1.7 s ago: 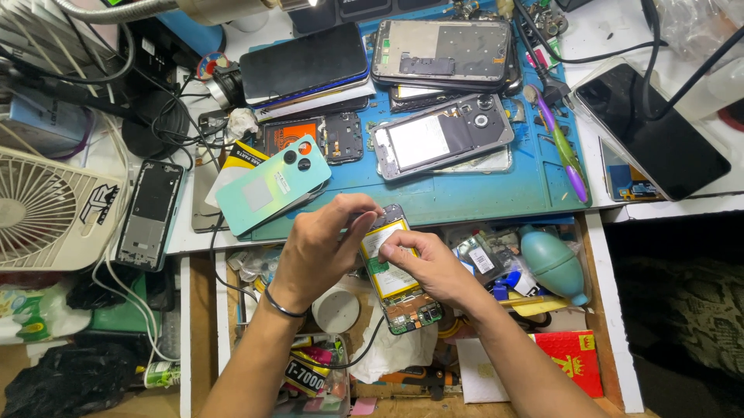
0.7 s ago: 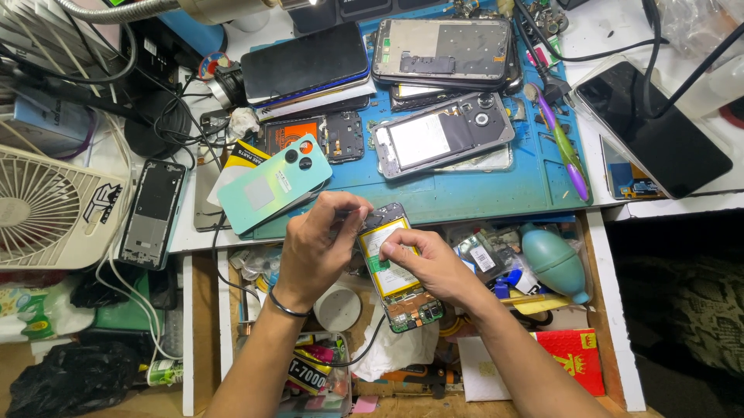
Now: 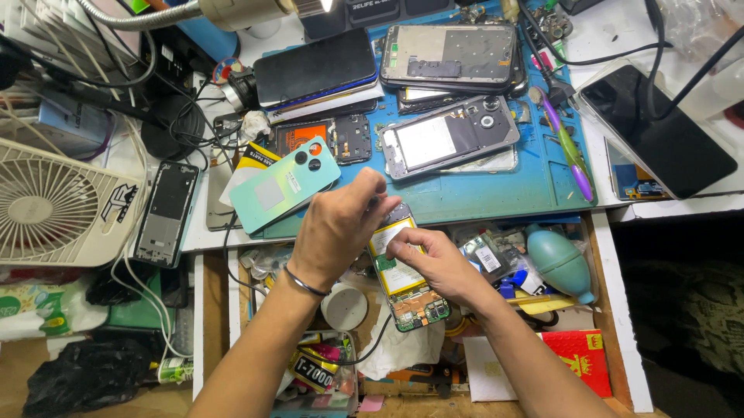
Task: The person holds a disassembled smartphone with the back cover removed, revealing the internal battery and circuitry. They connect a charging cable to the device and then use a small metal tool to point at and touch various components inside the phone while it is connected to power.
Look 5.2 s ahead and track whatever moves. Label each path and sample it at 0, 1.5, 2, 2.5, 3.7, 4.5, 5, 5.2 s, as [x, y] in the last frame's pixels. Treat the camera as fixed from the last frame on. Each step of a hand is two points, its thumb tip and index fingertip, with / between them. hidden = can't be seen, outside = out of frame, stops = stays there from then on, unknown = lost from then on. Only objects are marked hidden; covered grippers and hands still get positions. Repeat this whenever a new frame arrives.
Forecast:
small dark precision screwdriver: [374, 204] [360, 204] [346, 228] [336, 212] [365, 207] [344, 202] [352, 232] [353, 229]
left hand: [389, 202]/[383, 193] [375, 203]/[382, 170] [347, 221]/[343, 193] [350, 208]/[350, 186] [396, 216]/[373, 158] [351, 199]/[348, 164] [357, 228]/[352, 201] [358, 221]/[352, 194]

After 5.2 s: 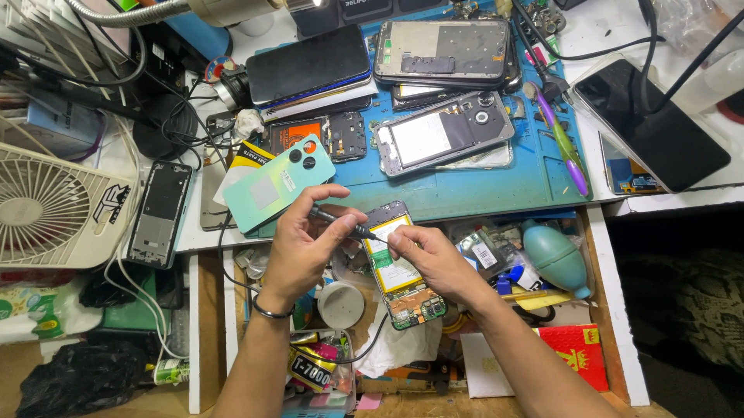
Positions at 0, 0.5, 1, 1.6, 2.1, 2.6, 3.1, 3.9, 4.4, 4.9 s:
small dark precision screwdriver: [349, 226] [349, 202] [359, 201] [372, 199] [354, 197] [349, 230] [353, 198] [378, 204] [378, 203] [357, 194]
left hand: [353, 218]/[348, 192] [362, 197]/[362, 174] [384, 203]/[391, 191] [402, 207]/[382, 144] [361, 194]/[367, 155] [351, 225]/[351, 194] [358, 192]/[359, 167] [418, 209]/[386, 181] [407, 210]/[388, 147] [368, 194]/[374, 148]

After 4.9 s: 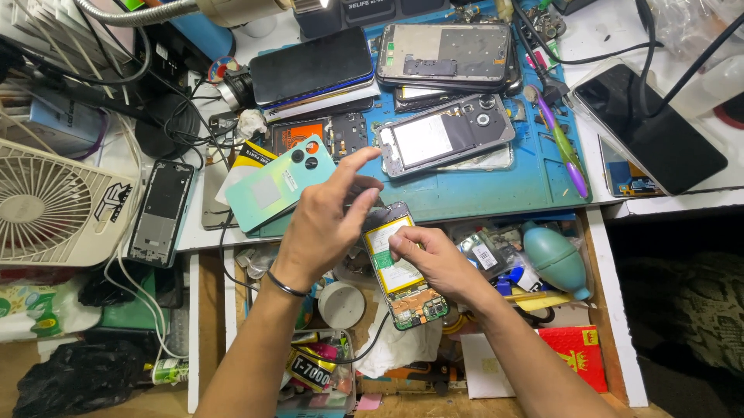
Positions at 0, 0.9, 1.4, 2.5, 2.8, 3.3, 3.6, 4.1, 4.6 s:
small dark precision screwdriver: [360, 195] [355, 204] [355, 204] [383, 202] [373, 198] [347, 229] [358, 232] [368, 195] [378, 197]
left hand: [371, 195]/[378, 149] [370, 202]/[377, 171] [369, 201]/[377, 170] [412, 210]/[394, 152] [388, 209]/[392, 150] [342, 227]/[347, 186] [359, 230]/[367, 194] [376, 197]/[385, 165] [384, 208]/[404, 183]

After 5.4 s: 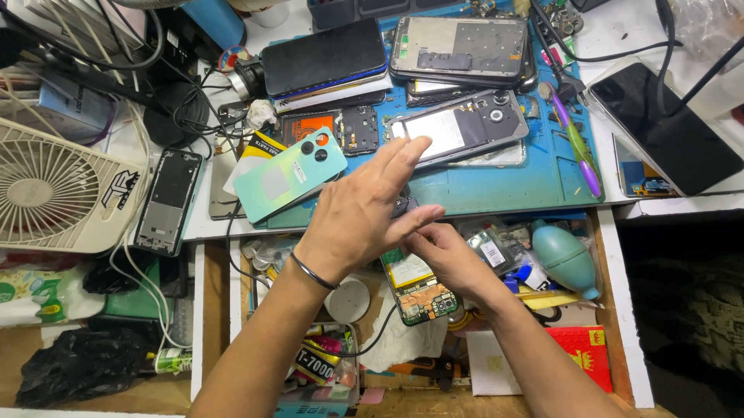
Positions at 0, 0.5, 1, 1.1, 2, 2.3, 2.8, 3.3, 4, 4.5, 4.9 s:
small dark precision screwdriver: [403, 193] [400, 188] [340, 192] [339, 209] [365, 193] [370, 196] [402, 197] [406, 200] [405, 197] [341, 199] [362, 230]
left hand: [438, 204]/[418, 140] [435, 201]/[413, 140] [341, 188]/[339, 147] [338, 204]/[338, 165] [375, 192]/[382, 162] [385, 197]/[397, 169] [430, 192]/[405, 175] [440, 207]/[422, 143] [429, 210]/[424, 136] [345, 199]/[341, 153] [365, 231]/[370, 193]
right hand: [401, 229]/[407, 255] [400, 227]/[410, 255] [400, 232]/[404, 261] [400, 231]/[404, 261] [399, 233]/[410, 258] [399, 235]/[410, 260] [401, 232]/[402, 254] [405, 233]/[389, 243] [404, 233]/[402, 254] [401, 232]/[407, 260] [400, 231]/[406, 261]

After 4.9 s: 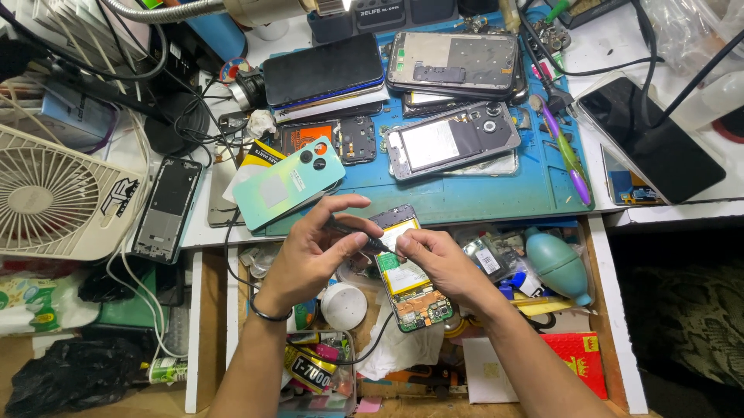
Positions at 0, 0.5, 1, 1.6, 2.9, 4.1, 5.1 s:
small dark precision screwdriver: [360, 237] [353, 213] [389, 204] hidden hidden [385, 196] [352, 227]
left hand: [364, 239]/[369, 202] [361, 215]/[364, 180] [400, 210]/[414, 179] [407, 212]/[423, 195] [443, 220]/[425, 172] [397, 198]/[409, 156] [354, 228]/[358, 196]
right hand: [397, 239]/[403, 268] [397, 240]/[406, 267] [398, 238]/[409, 265] [397, 240]/[408, 264] [402, 240]/[388, 257] [400, 239]/[405, 264] [397, 238]/[404, 267]

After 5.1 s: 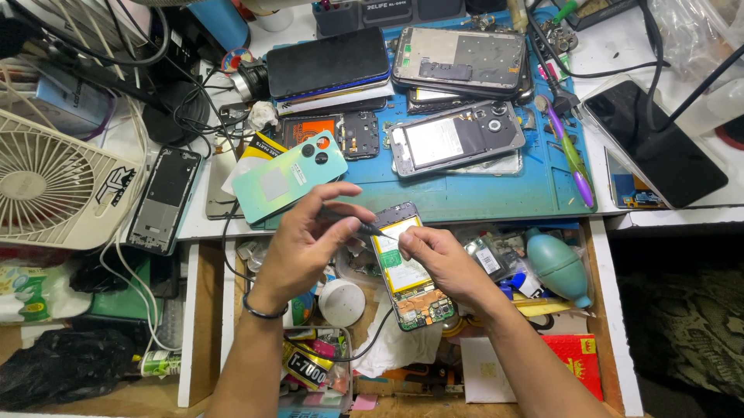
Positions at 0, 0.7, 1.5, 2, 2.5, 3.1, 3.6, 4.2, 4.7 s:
small dark precision screwdriver: [355, 223] [333, 215] [338, 210] [345, 202] [356, 211] [356, 211] [354, 211] [340, 207] [329, 223]
left hand: [357, 224]/[362, 191] [342, 215]/[350, 187] [351, 206]/[350, 193] [372, 206]/[351, 198] [391, 208]/[356, 153] [393, 215]/[361, 154] [388, 217]/[358, 155] [340, 205]/[350, 160] [332, 222]/[334, 186]

